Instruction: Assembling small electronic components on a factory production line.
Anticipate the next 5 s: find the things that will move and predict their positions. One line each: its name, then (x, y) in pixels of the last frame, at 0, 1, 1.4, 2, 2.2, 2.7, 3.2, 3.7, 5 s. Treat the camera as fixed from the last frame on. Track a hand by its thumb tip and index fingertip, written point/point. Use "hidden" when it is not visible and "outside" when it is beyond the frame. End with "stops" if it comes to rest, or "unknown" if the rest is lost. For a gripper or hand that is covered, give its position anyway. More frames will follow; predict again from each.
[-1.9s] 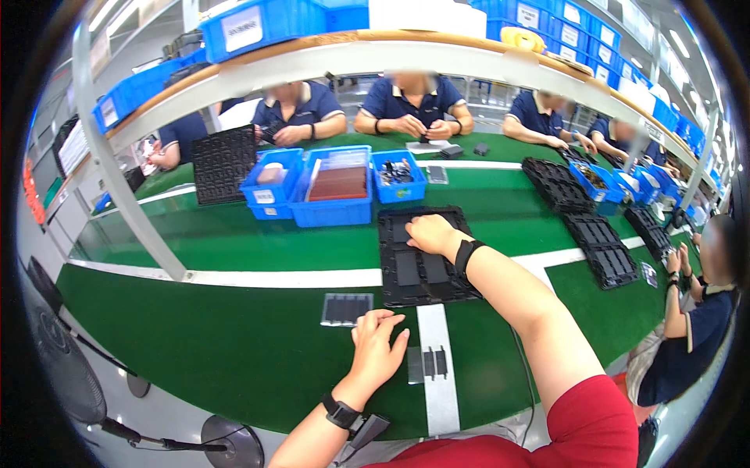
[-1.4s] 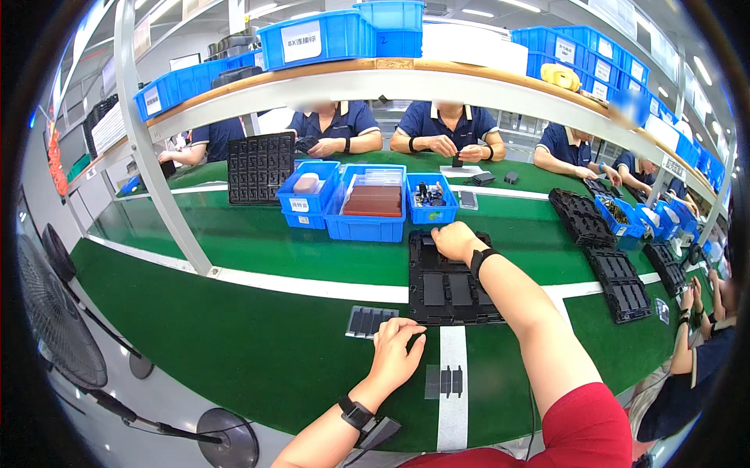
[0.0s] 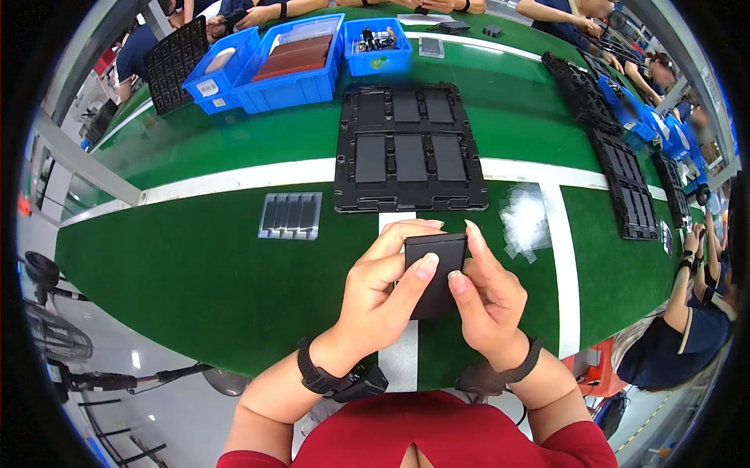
flat black phone battery: (435, 275) (429, 263) (428, 270) (420, 279) (420, 283) (421, 282) (428, 280) (428, 281) (449, 273)
left hand: (433, 262)/(445, 256) (424, 251)/(442, 246) (381, 215)/(446, 216) (386, 240)/(445, 232) (388, 244)/(447, 237) (420, 288)/(426, 211) (430, 281)/(432, 217) (431, 274)/(420, 211) (386, 326)/(396, 279)
right hand: (443, 282)/(462, 225) (432, 276)/(459, 212) (429, 281)/(423, 275) (422, 289)/(428, 295) (419, 294)/(436, 306) (428, 289)/(433, 293) (440, 291)/(448, 228) (444, 286)/(448, 221) (471, 297)/(445, 276)

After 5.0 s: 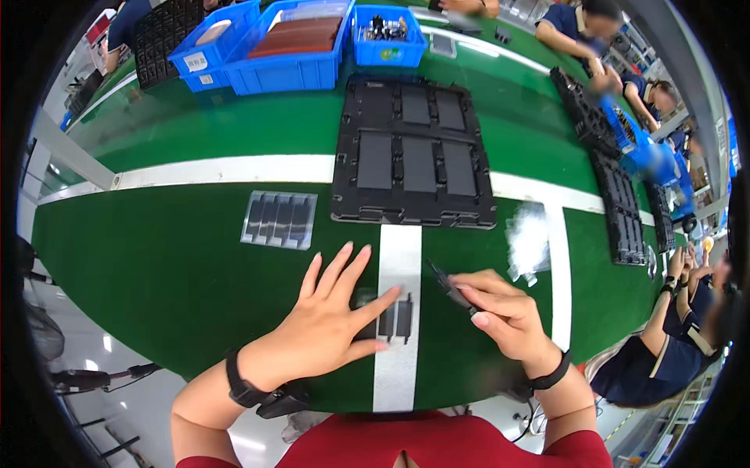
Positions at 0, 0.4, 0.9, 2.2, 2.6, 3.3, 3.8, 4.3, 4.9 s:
flat black phone battery: (457, 296) (444, 318) (440, 316) (438, 319) (437, 319) (437, 319) (437, 314) (474, 308) (488, 321)
small clear sheet with black adhesive strips: (389, 318) (383, 311) (380, 312) hidden (380, 315) (379, 307) (378, 301) (376, 307) (383, 316)
right hand: (476, 321)/(451, 298) (459, 339)/(447, 318) (457, 334)/(445, 316) (455, 333)/(444, 318) (457, 333)/(444, 317) (463, 336)/(445, 316) (463, 334)/(446, 312) (495, 326)/(476, 301) (538, 325)/(461, 333)

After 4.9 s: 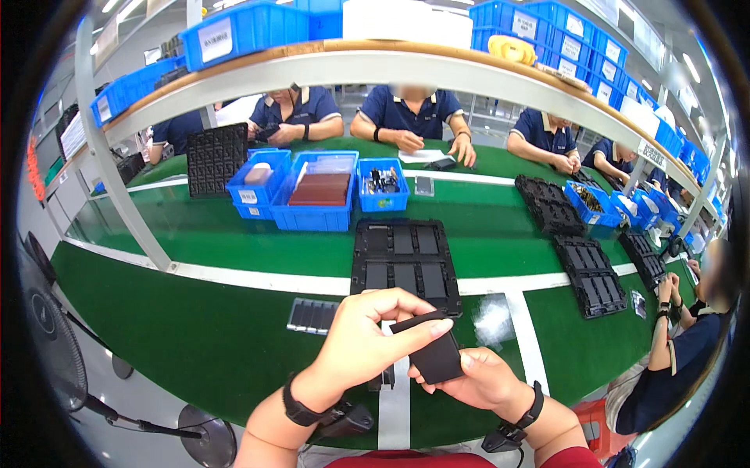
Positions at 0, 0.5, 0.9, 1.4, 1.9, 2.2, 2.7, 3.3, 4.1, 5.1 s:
flat black phone battery: (431, 349) (435, 338) (400, 321) (395, 330) (409, 306) (396, 314) (428, 328) (428, 329) (432, 341) (441, 336)
left hand: (436, 331)/(434, 315) (409, 345)/(373, 221) (397, 316)/(388, 259) (339, 305)/(411, 276) (420, 342)/(436, 289) (407, 330)/(432, 284) (428, 339)/(456, 286) (428, 338)/(454, 281) (435, 359)/(463, 303) (430, 347)/(461, 291)
right hand: (469, 352)/(422, 363) (421, 325)/(419, 375) (402, 333)/(400, 322) (408, 332)/(393, 328) (419, 316)/(394, 313) (435, 323)/(443, 296) (458, 315)/(471, 304) (459, 315)/(471, 305) (474, 330)/(485, 330) (469, 325)/(480, 327)

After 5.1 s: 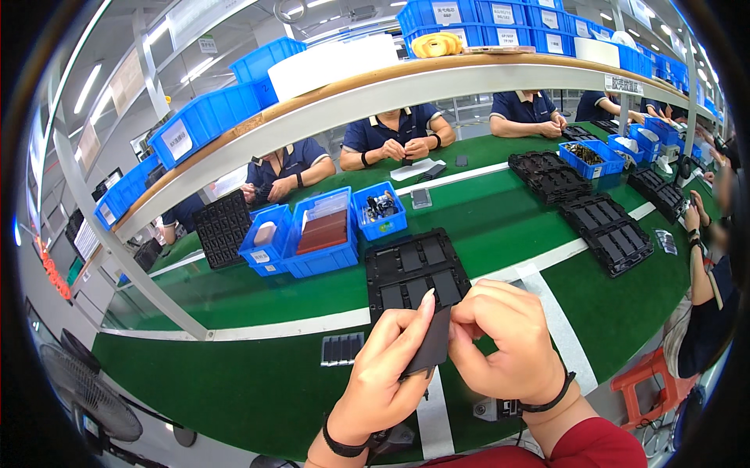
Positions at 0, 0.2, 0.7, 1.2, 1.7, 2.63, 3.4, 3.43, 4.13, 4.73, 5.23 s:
flat black phone battery: (430, 343) (436, 328) (407, 325) (419, 319) (402, 312) (406, 320) (403, 339) (403, 339) (404, 327) (429, 341) (420, 335)
left hand: (430, 354)/(438, 296) (427, 339)/(432, 284) (420, 341)/(439, 320) (430, 329)/(422, 275) (399, 330)/(360, 277) (418, 327)/(379, 274) (428, 333)/(368, 293) (426, 334)/(366, 295) (401, 329)/(361, 282) (427, 338)/(413, 284) (441, 343)/(427, 283)
right hand: (454, 327)/(462, 327) (453, 322)/(458, 318) (460, 320)/(452, 320) (453, 311)/(451, 306) (436, 350)/(445, 338) (421, 349)/(430, 345) (423, 368)/(428, 366) (423, 369)/(428, 367) (436, 352)/(442, 348) (448, 376)/(460, 366) (461, 322)/(479, 326)

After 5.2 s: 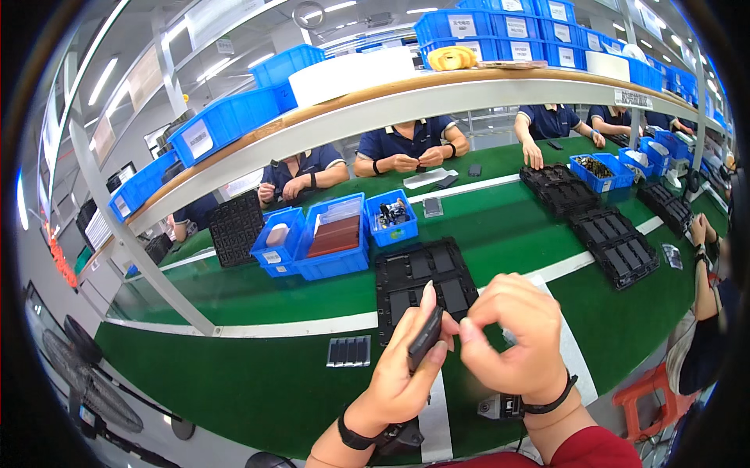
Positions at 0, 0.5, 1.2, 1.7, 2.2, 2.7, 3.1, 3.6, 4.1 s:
flat black phone battery: (425, 338) (346, 345) (308, 367) (313, 374) (315, 372) (306, 373) (311, 381) (298, 400) (351, 365)
left hand: (446, 347)/(435, 289) (397, 329)/(401, 273) (363, 335)/(372, 272) (376, 355)/(381, 297) (380, 346)/(377, 311) (374, 355)/(366, 301) (389, 359)/(377, 305) (361, 379)/(342, 265) (395, 332)/(381, 306)
right hand: (465, 326)/(482, 331) (405, 338)/(404, 332) (409, 346)/(414, 342) (413, 352)/(420, 347) (414, 353)/(417, 349) (417, 344)/(416, 342) (417, 350)/(417, 349) (403, 352)/(384, 382) (430, 363)/(430, 352)

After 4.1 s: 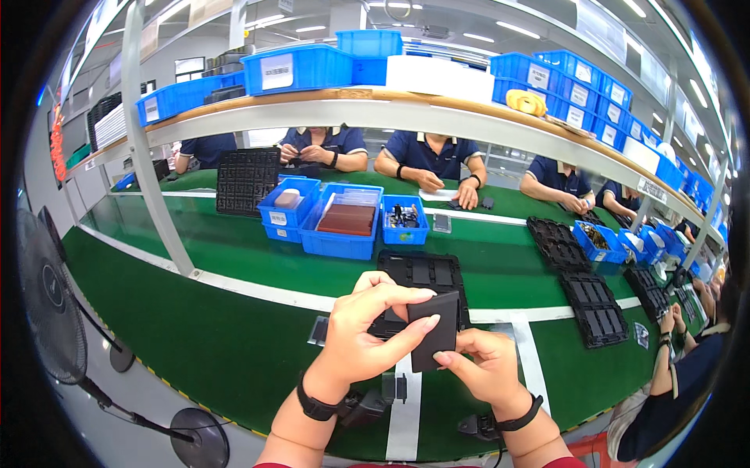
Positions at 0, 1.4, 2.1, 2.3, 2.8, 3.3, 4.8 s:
flat black phone battery: (432, 332) (408, 273) (397, 269) stops
small clear sheet with black adhesive strips: (394, 387) (401, 386) (406, 364) (387, 352) (404, 370) (404, 376) (411, 399)
left hand: (427, 319)/(429, 290) (407, 401)/(405, 362) (411, 377)/(406, 348) (399, 364)/(388, 335) (396, 358)/(394, 354) (398, 364)/(394, 368) (405, 388)/(390, 350)
right hand: (436, 359)/(438, 349) (413, 276)/(414, 278) (413, 272)/(418, 276) (405, 322)/(411, 331) (422, 357)/(429, 353) (424, 365)/(428, 362) (432, 281)/(434, 273)

